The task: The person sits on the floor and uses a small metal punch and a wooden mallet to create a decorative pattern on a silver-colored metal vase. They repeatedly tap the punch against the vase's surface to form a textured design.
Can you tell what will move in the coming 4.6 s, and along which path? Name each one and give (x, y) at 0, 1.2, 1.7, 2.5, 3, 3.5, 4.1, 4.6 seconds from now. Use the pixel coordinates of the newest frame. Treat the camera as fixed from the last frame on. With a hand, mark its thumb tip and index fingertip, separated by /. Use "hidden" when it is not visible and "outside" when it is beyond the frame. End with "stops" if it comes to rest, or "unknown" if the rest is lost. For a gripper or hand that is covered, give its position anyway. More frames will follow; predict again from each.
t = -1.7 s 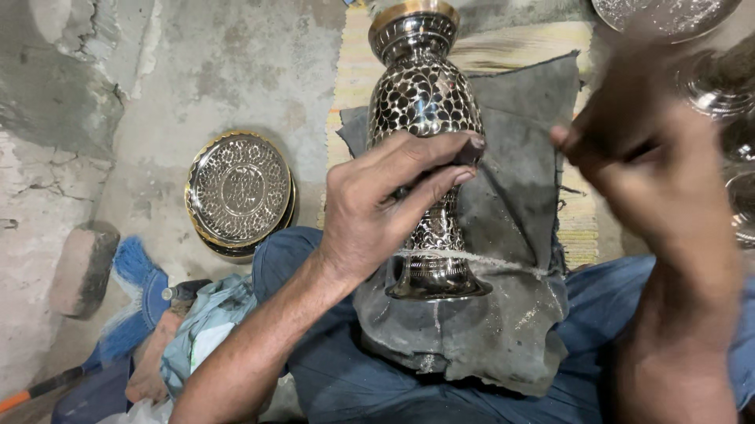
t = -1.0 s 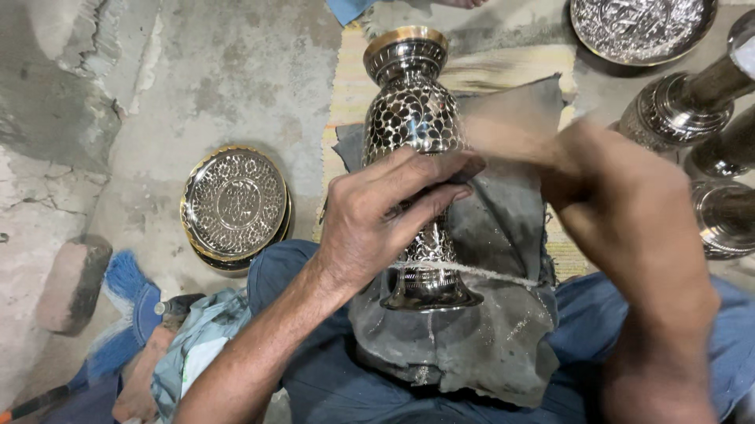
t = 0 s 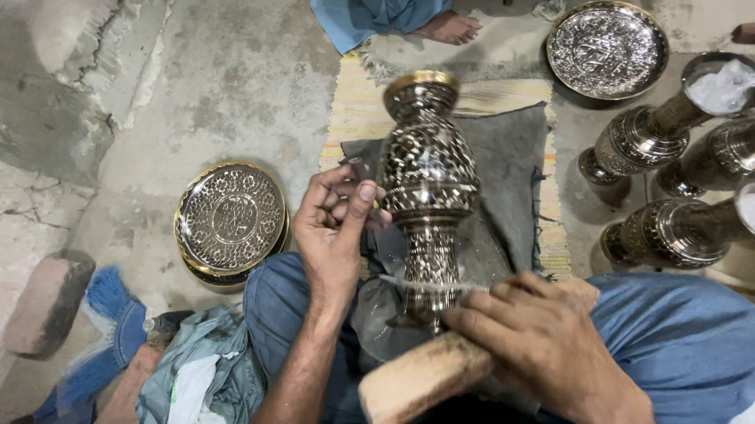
small metal punch: (363, 183) (404, 148) (441, 153) (446, 151) (449, 152) (451, 150) (454, 147) (457, 148)
wooden block mallet: (466, 353) (530, 150) (508, 78) (594, 33) (569, 25) (512, 117) (554, 63) (535, 82)
left hand: (368, 189)/(357, 171) (428, 167)/(407, 131) (456, 168)/(437, 143) (461, 174)/(441, 143) (460, 170)/(442, 142) (462, 171)/(449, 144) (463, 169)/(450, 139) (462, 169)/(454, 135)
right hand: (484, 354)/(456, 313) (560, 171)/(570, 139) (554, 89)/(556, 42) (546, 80)/(559, 62) (563, 89)/(575, 34) (564, 110)/(570, 82) (568, 110)/(578, 76) (567, 126)/(585, 87)

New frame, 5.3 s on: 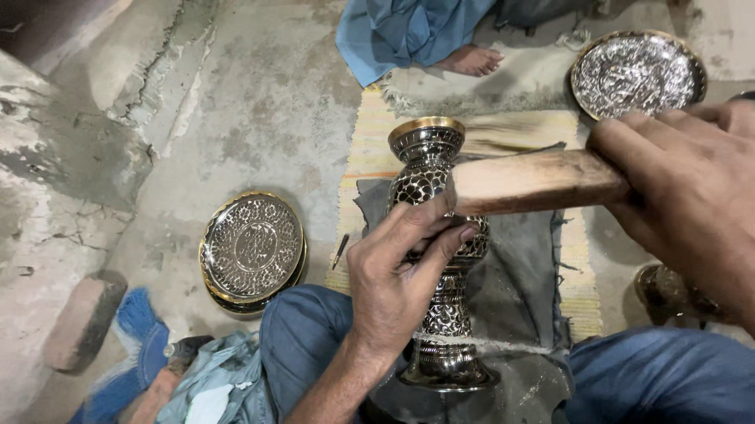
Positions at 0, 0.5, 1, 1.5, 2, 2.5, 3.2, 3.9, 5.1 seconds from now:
small metal punch: (447, 217) (459, 197) (473, 202) (474, 237) (473, 227) (467, 232) (474, 229) (482, 226) (477, 216)
wooden block mallet: (545, 181) (573, 128) (537, 154) (545, 163) (581, 178) (553, 195) (564, 190) (579, 167) (636, 115)
left hand: (462, 235)/(451, 195) (464, 227)/(446, 191) (477, 229)/(462, 192) (469, 253)/(462, 229) (469, 252)/(462, 220) (469, 254)/(463, 222) (469, 254)/(463, 222) (469, 255)/(467, 220) (470, 244)/(470, 208)
right hand: (596, 183)/(610, 147) (574, 172)/(593, 145) (584, 172)/(591, 145) (564, 180)/(580, 142) (590, 178)/(611, 164) (570, 188)/(587, 173) (561, 177)/(579, 167) (567, 187)/(586, 164) (568, 165)/(599, 162)

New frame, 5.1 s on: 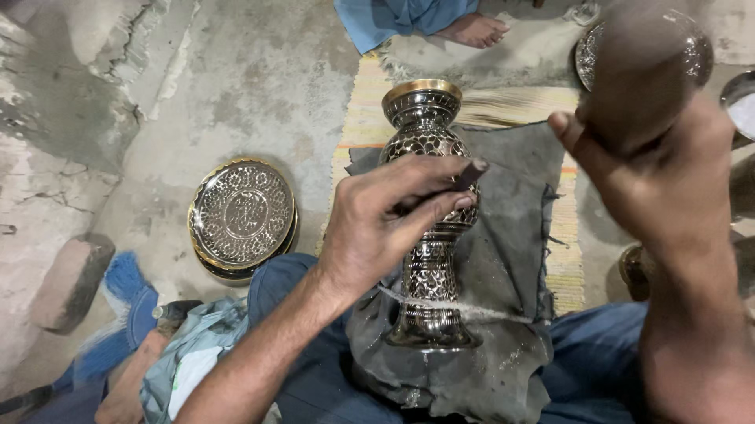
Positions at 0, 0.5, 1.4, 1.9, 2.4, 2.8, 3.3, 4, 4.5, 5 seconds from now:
small metal punch: (468, 175) (472, 182) (463, 170) (466, 171) (469, 171) (470, 171) (470, 169) (474, 164) (415, 185) (412, 198)
wooden block mallet: (637, 77) (620, 108) (652, 70) (644, 83) (578, 137) (625, 84) (601, 111) (577, 120) (528, 141) (476, 150)
left hand: (459, 203)/(461, 167) (458, 213)/(463, 172) (452, 199)/(457, 161) (452, 199)/(457, 161) (454, 202)/(462, 165) (453, 201)/(460, 162) (453, 201)/(460, 164) (459, 199)/(463, 157) (418, 208)/(407, 174) (419, 205)/(403, 184)
right hand: (564, 129)/(595, 127) (560, 154)/(591, 132) (549, 139)/(576, 135) (546, 148)/(567, 143) (554, 149)/(575, 143) (530, 153)/(564, 133) (544, 150)/(564, 141) (548, 134)/(565, 122) (537, 143)/(561, 114) (559, 138)/(557, 95)

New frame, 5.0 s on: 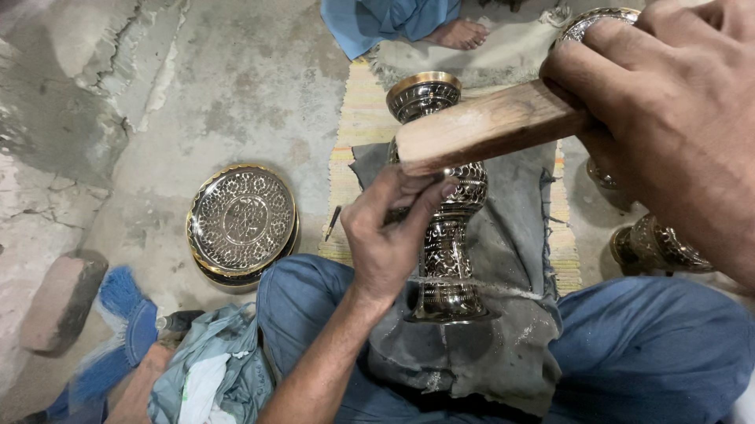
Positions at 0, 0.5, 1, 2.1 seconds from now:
small metal punch: (436, 177) (438, 167) (441, 165) (447, 160)
wooden block mallet: (498, 126) (550, 65) (553, 65) (558, 86)
left hand: (443, 183)/(428, 164) (444, 185)/(431, 154) (444, 188)/(432, 155) (444, 185)/(439, 149)
right hand: (573, 110)/(573, 69) (573, 115)/(591, 72) (582, 132)/(594, 83) (587, 145)/(600, 118)

